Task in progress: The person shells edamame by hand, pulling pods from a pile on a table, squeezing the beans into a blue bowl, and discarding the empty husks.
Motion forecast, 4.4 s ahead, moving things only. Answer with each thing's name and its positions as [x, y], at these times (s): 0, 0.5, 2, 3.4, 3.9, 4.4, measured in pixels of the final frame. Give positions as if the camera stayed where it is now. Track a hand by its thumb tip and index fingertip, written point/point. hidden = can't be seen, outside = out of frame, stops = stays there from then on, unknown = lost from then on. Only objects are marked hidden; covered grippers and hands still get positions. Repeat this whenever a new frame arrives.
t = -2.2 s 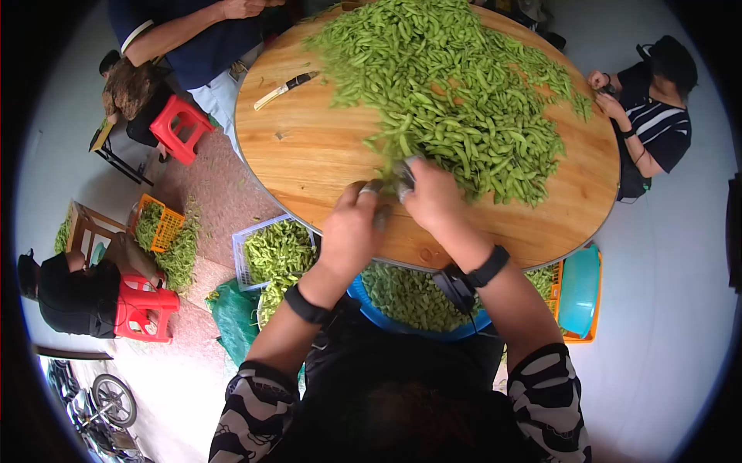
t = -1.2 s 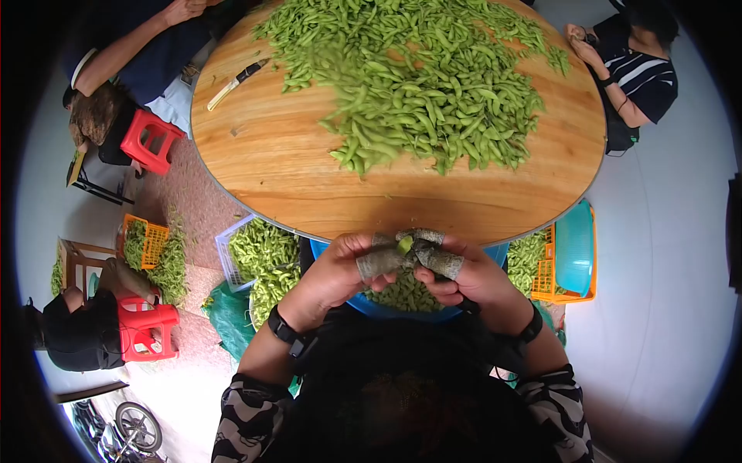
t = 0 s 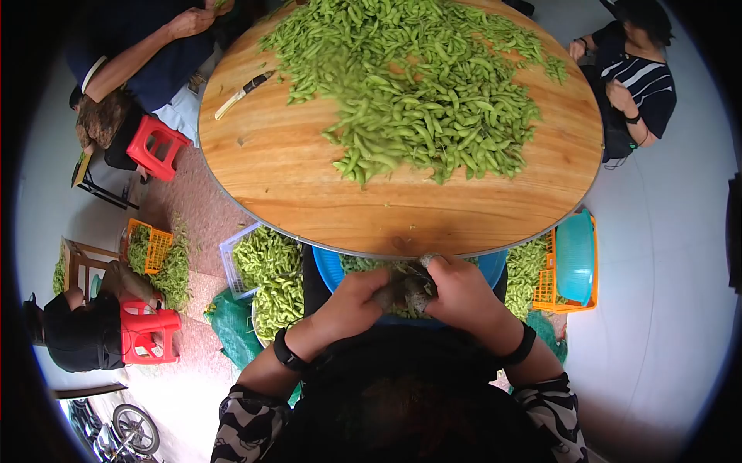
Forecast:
small dark shelling blade: [428, 276] [425, 288] [423, 232] [431, 266] [440, 274] [436, 259]
green edamame pod: [406, 281] [389, 271] hidden hidden hidden hidden
green edamame pod: hidden hidden [391, 232] [413, 261] [404, 259] hidden
left hand: [396, 292]/[401, 290] [375, 284]/[372, 280] [368, 245]/[372, 225] [401, 278]/[403, 283] [385, 279]/[395, 277] [413, 294]/[416, 285]
right hand: [419, 291]/[427, 268] [425, 296]/[425, 272] [410, 234]/[404, 216] [432, 277]/[415, 261] [436, 287]/[441, 266] [423, 287]/[419, 276]

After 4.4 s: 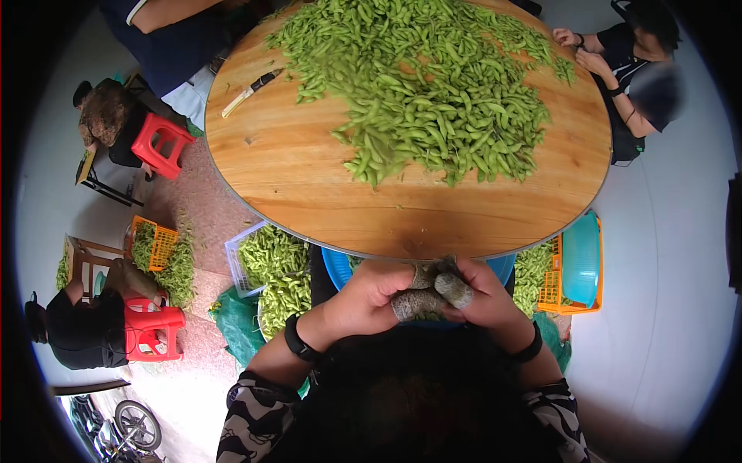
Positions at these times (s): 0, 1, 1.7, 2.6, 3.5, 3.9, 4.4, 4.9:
small dark shelling blade: [448, 262] [439, 227] [449, 239] [451, 235] [432, 289] [364, 186] [441, 226] [441, 223]
green edamame pod: hidden [389, 194] [428, 223] [435, 223] [363, 262] hidden hidden hidden
green edamame pod: hidden hidden hidden hidden hidden hidden [396, 200] [425, 217]
left hand: [426, 298]/[429, 290] [388, 221]/[396, 215] [429, 248]/[432, 235] [418, 243]/[422, 228] [344, 287]/[360, 265] [303, 257]/[303, 238] [402, 221]/[410, 215] [416, 238]/[421, 229]
right hand: [436, 291]/[432, 280] [414, 215]/[416, 214] [454, 264]/[439, 238] [450, 257]/[438, 233] [428, 300]/[427, 278] [373, 201]/[379, 189] [430, 236]/[427, 209] [437, 238]/[425, 218]

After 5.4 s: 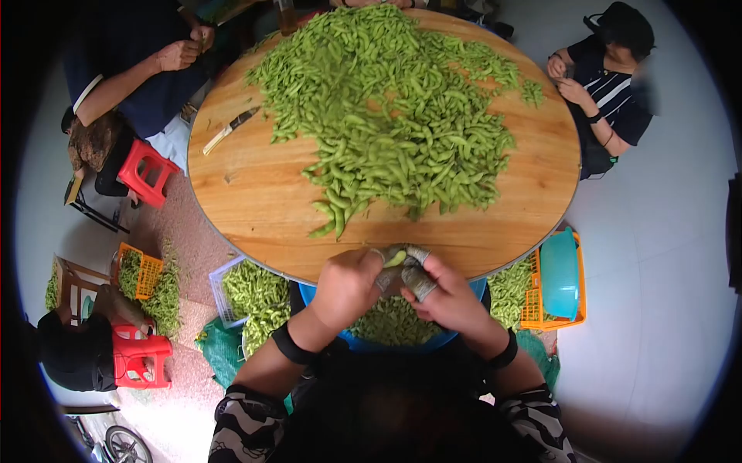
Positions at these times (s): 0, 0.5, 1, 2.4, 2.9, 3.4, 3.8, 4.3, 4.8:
small dark shelling blade: [412, 263] [427, 258] hidden [396, 256] [360, 223] [385, 270] [396, 276] [407, 279] [432, 280]
green edamame pod: [397, 258] [402, 269] [392, 279] [367, 278] hidden hidden hidden hidden hidden
green edamame pod: hidden hidden hidden hidden [348, 220] [366, 258] [382, 272] [392, 277] [399, 280]
left hand: [393, 281]/[390, 256] [388, 289]/[402, 289] [376, 296]/[392, 285] [361, 302]/[363, 281] [286, 284]/[276, 265] [362, 281]/[373, 277] [374, 289]/[377, 287] [387, 294]/[379, 285] [387, 300]/[392, 303]
right hand: [407, 276]/[395, 258] [402, 280]/[401, 250] [402, 287]/[409, 266] [374, 269]/[385, 256] [357, 238]/[369, 221] [386, 287]/[378, 265] [397, 287]/[385, 268] [406, 297]/[394, 280] [408, 297]/[417, 262]

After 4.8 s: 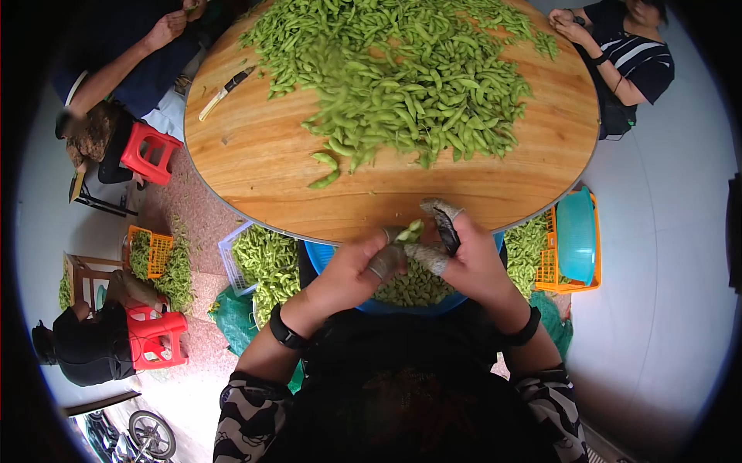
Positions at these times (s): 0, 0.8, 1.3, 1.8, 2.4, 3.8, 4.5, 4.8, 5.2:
small dark shelling blade: [446, 233] [420, 252] [411, 242] [391, 252] [359, 206] [409, 248] [418, 248] [415, 246] [436, 250]
green edamame pod: [409, 233] [401, 259] [360, 251] [315, 243] hidden hidden hidden hidden hidden
green edamame pod: [325, 181] [325, 181] [325, 181] [325, 181] [342, 208] [395, 247] [403, 247] [398, 240] [402, 248]
left hand: [396, 255]/[402, 259] [377, 275]/[391, 260] [378, 266]/[374, 262] [295, 259]/[300, 259] [279, 227]/[267, 230] [386, 263]/[385, 257] [401, 273]/[405, 258] [388, 256]/[391, 235] [389, 261]/[393, 278]
right hand: [419, 252]/[429, 212] [419, 268]/[417, 243] [396, 257]/[402, 239] [381, 260]/[384, 246] [362, 215]/[360, 202] [413, 261]/[394, 242] [418, 272]/[400, 244] [420, 269]/[398, 243] [428, 272]/[412, 257]

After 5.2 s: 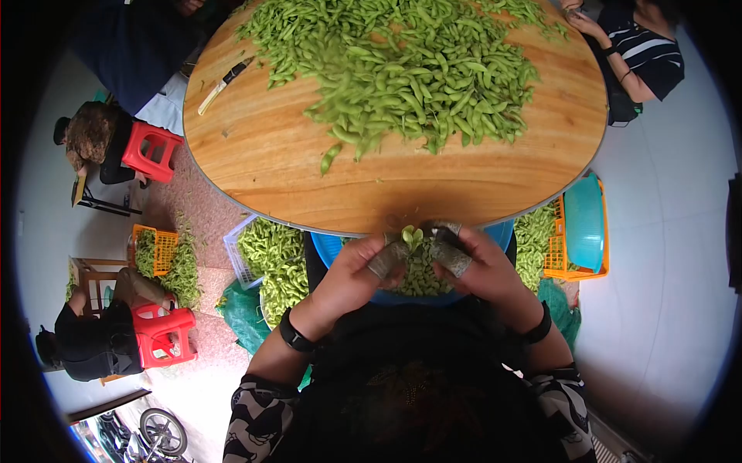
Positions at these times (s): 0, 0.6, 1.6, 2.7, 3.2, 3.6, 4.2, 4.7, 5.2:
small dark shelling blade: [448, 238] [433, 243] [406, 261] [421, 227] [421, 225] [425, 228] [445, 230] [425, 253] [424, 227]
green edamame pod: [412, 237] [395, 250] hidden hidden hidden hidden hidden hidden hidden
green edamame pod: [329, 159] [329, 159] [325, 159] [402, 224] [402, 222] [409, 229] [411, 233] [388, 246] [424, 270]
left hand: [399, 251]/[403, 268] [388, 252]/[404, 258] [318, 182]/[309, 165] [388, 249]/[401, 234] [391, 243]/[399, 225] [399, 258]/[404, 248] [403, 249]/[406, 257] [376, 271]/[385, 261] [390, 265]/[397, 270]
right hand: [440, 261]/[422, 246] [426, 256]/[423, 232] [407, 270]/[408, 252] [424, 248]/[405, 219] [425, 247]/[404, 219] [422, 241]/[403, 227] [431, 240]/[427, 208] [425, 269]/[423, 236] [416, 262]/[405, 246]

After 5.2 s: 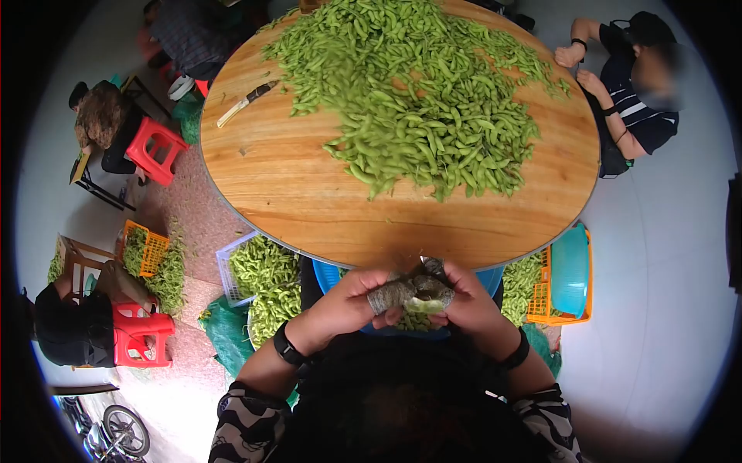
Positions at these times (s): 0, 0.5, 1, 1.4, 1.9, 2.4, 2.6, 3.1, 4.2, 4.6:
small dark shelling blade: [430, 267] [361, 177] [434, 237] [419, 254] [425, 267] [437, 267] [437, 271] [428, 304] [330, 197] [413, 261]
green edamame pod: hidden hidden [397, 235] [402, 241] [411, 261] [410, 261] [419, 267] [392, 297] hidden hidden
small green edamame pod: hidden hidden [345, 193] [345, 193] [345, 193] [345, 193] [345, 193] [345, 193] [377, 259] [390, 284]
left hand: [399, 298]/[405, 302] [259, 304]/[245, 283] [377, 255]/[386, 254] [396, 266]/[398, 257] [396, 283]/[399, 283] [393, 281]/[408, 281] [395, 300]/[407, 292] [368, 306]/[379, 302] [280, 291]/[263, 285] [381, 286]/[384, 268]
right hand: [421, 297]/[411, 283] [368, 192]/[369, 178] [418, 243]/[420, 217] [425, 279]/[411, 264] [427, 281]/[416, 268] [427, 291]/[417, 278] [426, 287]/[430, 251] [424, 314]/[423, 291] [344, 211]/[350, 203] [405, 283]/[402, 270]

